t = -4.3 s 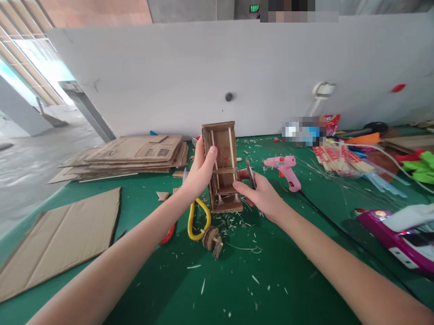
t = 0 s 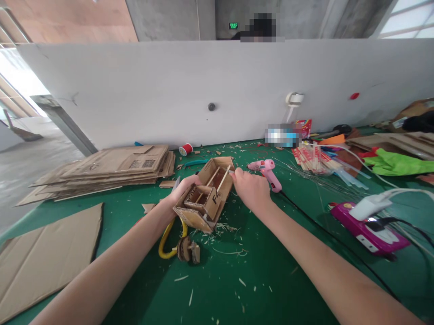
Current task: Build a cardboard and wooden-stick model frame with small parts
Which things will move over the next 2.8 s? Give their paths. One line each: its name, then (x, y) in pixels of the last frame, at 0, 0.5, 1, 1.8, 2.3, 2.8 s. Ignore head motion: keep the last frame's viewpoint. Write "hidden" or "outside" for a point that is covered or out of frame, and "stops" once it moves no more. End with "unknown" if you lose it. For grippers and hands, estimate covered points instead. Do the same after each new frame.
cardboard box frame with wooden sticks: hidden (209, 197) (212, 197) (208, 196) (201, 194) (194, 191)

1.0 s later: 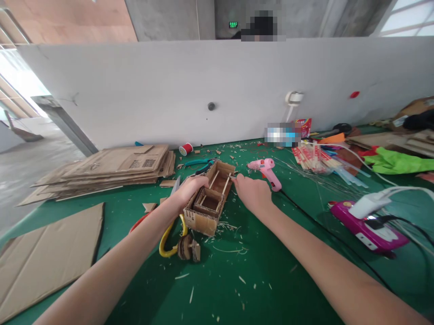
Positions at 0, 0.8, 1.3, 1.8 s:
cardboard box frame with wooden sticks: (211, 196) (208, 195) (201, 192) (193, 190)

